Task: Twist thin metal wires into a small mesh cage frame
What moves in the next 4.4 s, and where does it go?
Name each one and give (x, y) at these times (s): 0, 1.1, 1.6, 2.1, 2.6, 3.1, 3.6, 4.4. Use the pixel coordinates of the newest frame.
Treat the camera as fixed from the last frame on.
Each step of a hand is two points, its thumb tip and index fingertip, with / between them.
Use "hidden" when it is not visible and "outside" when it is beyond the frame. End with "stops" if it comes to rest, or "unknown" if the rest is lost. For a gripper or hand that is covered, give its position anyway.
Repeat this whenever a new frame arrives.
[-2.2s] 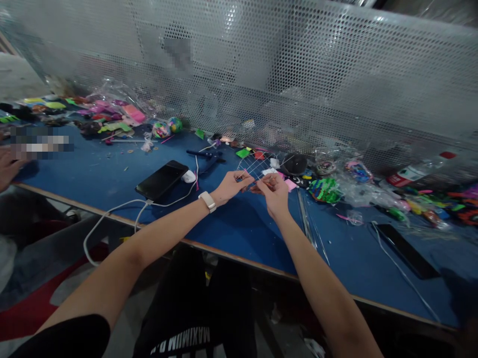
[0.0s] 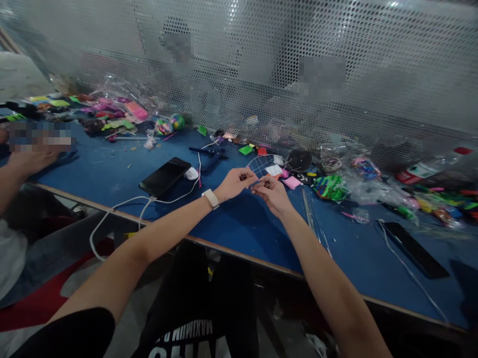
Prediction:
round wire mesh frame: (262, 170) (261, 173) (262, 173) (260, 173) (262, 173) (260, 175) (261, 179) (253, 192)
left hand: (261, 178)/(256, 183) (260, 178)/(254, 183) (259, 181)/(259, 181) (259, 179)/(257, 181) (259, 179)/(258, 180) (260, 180)/(257, 182) (264, 196)/(263, 192) (264, 182)/(258, 176)
right hand: (252, 187)/(260, 181) (293, 166)/(292, 168) (286, 168)/(288, 170) (277, 172)/(281, 175) (281, 170)/(284, 173) (280, 168)/(280, 173) (278, 169)/(280, 174) (267, 174)/(267, 177)

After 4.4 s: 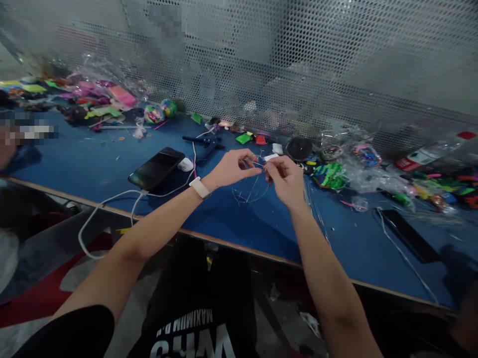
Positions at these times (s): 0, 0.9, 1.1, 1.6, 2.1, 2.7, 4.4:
round wire mesh frame: (251, 182) (255, 178) (256, 178) (257, 180) (259, 183) (260, 172) (266, 133)
left hand: (262, 172)/(257, 165) (257, 159)/(257, 147) (252, 158)/(260, 157) (256, 157)/(261, 156) (259, 161)/(262, 157) (251, 153)/(251, 154) (271, 101)/(268, 107)
right hand: (266, 162)/(265, 167) (266, 164)/(264, 167) (268, 164)/(264, 165) (266, 165)/(264, 161) (266, 166)/(262, 166) (256, 156)/(252, 157) (279, 103)/(275, 108)

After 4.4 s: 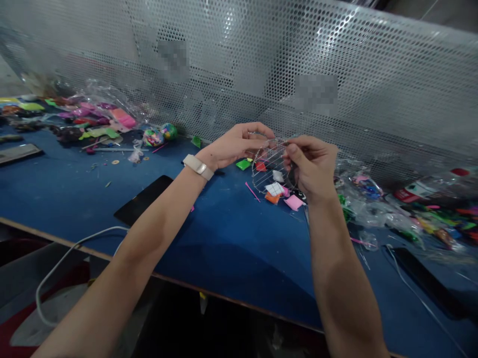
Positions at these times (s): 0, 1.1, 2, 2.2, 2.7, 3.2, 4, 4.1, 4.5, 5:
round wire mesh frame: (271, 169) (267, 172) (264, 181) (267, 176) (270, 182) (298, 171) (295, 171) (293, 171) (286, 171) (279, 165)
left hand: (277, 138)/(272, 143) (283, 148)/(264, 153) (265, 121)/(262, 152) (270, 158)/(267, 149) (274, 159)/(265, 151) (284, 146)/(268, 143) (302, 143)/(282, 138) (303, 142)/(280, 138) (296, 139)/(285, 133) (298, 136)/(286, 139)
right hand: (287, 142)/(280, 144) (274, 147)/(278, 145) (271, 160)/(268, 160) (272, 157)/(269, 159) (276, 155)/(274, 154) (282, 139)/(274, 149) (287, 136)/(282, 148) (287, 134)/(282, 144) (296, 136)/(288, 140) (296, 132)/(288, 138)

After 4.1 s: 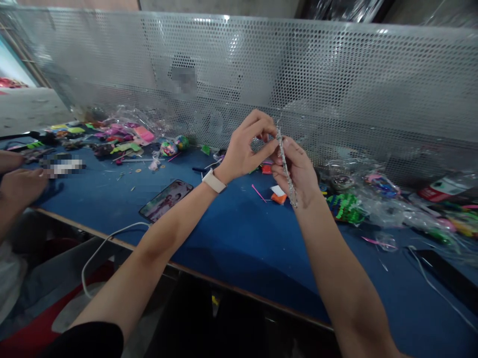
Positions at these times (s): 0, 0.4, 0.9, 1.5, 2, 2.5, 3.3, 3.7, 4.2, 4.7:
round wire mesh frame: (287, 169) (280, 170) (275, 165) (273, 166) (276, 169) (274, 172) stops
left hand: (288, 143)/(274, 142) (284, 142)/(278, 137) (287, 139)/(281, 142) (280, 130)/(276, 140) (278, 140)/(279, 133) (272, 147)/(277, 148) (270, 152)/(270, 150) (272, 149)/(272, 146) (277, 150)/(271, 148) (267, 145)/(266, 150)
right hand: (278, 138)/(278, 147) (284, 139)/(281, 143) (286, 135)/(282, 141) (281, 140)/(279, 143) (276, 146)/(274, 148) (274, 151)/(270, 154) (271, 153)/(266, 158) (275, 151)/(271, 152) (273, 147)/(273, 150) (276, 151)/(272, 152)

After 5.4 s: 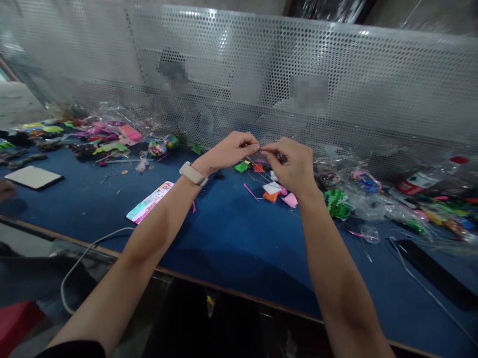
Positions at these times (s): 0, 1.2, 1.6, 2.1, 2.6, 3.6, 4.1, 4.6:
left hand: (260, 147)/(255, 156) (264, 147)/(265, 146) (270, 144)/(265, 145) (256, 146)/(254, 152) (263, 147)/(264, 150) (266, 158)/(258, 162) (260, 155)/(258, 156) (265, 163)/(256, 159)
right hand: (262, 151)/(259, 154) (268, 146)/(267, 147) (268, 147)/(265, 148) (261, 153)/(258, 158) (268, 151)/(263, 154) (263, 158)/(259, 162) (265, 156)/(262, 162) (260, 160)/(257, 166)

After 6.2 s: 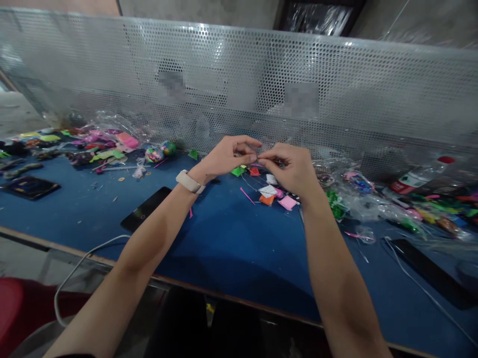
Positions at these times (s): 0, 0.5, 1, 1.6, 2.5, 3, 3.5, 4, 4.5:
round wire mesh frame: (260, 180) (258, 180) (257, 177) (257, 175) (292, 183) (298, 189) (284, 202) (287, 218) (273, 206)
left hand: (264, 159)/(263, 149) (261, 159)/(262, 144) (262, 145)/(264, 142) (271, 147)/(270, 133) (271, 158)/(266, 148) (283, 167)/(268, 155) (269, 174)/(266, 160) (269, 175)/(261, 160) (269, 168)/(264, 154)
right hand: (260, 160)/(257, 164) (258, 160)/(256, 164) (259, 152)/(261, 154) (266, 147)/(265, 143) (271, 151)/(264, 150) (271, 153)/(258, 157) (264, 156)/(265, 159) (262, 160)/(264, 167) (266, 153)/(264, 155)

